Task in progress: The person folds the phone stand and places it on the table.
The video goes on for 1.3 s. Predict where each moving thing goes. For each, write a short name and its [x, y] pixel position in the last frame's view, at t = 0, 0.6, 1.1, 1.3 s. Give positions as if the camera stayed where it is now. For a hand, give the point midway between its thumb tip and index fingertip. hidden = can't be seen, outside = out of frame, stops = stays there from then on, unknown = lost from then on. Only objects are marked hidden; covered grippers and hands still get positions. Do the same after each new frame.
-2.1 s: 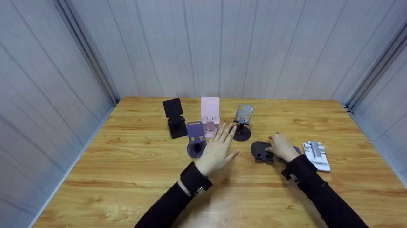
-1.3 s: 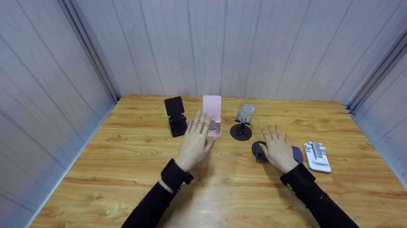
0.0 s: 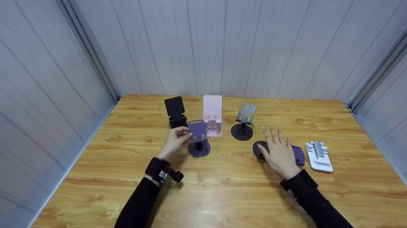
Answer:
purple round-base phone stand: [198, 137] [211, 133] [231, 130] hidden
left hand: [189, 132] [201, 129] [222, 124] unknown
right hand: [259, 135] [252, 134] [243, 134] unknown

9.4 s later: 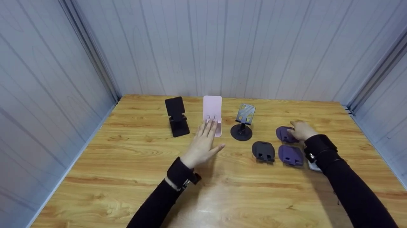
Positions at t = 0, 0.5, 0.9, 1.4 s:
right hand: [288, 124] [281, 119] [271, 126] [265, 133]

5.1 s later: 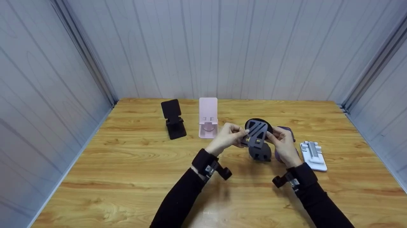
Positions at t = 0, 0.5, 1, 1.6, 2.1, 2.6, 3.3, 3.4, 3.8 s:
gray phone stand with diagonal slots: [257, 132] [256, 133] [255, 132] [254, 133] [253, 134] [253, 136] [260, 127] stops
left hand: [247, 135] [246, 136] [248, 128] [248, 129] [247, 131] [247, 134] [239, 122] [237, 123] [230, 129]
right hand: [262, 129] [262, 128] [260, 130] [257, 129] [256, 132] [255, 132] [262, 124] [263, 122] [262, 120]

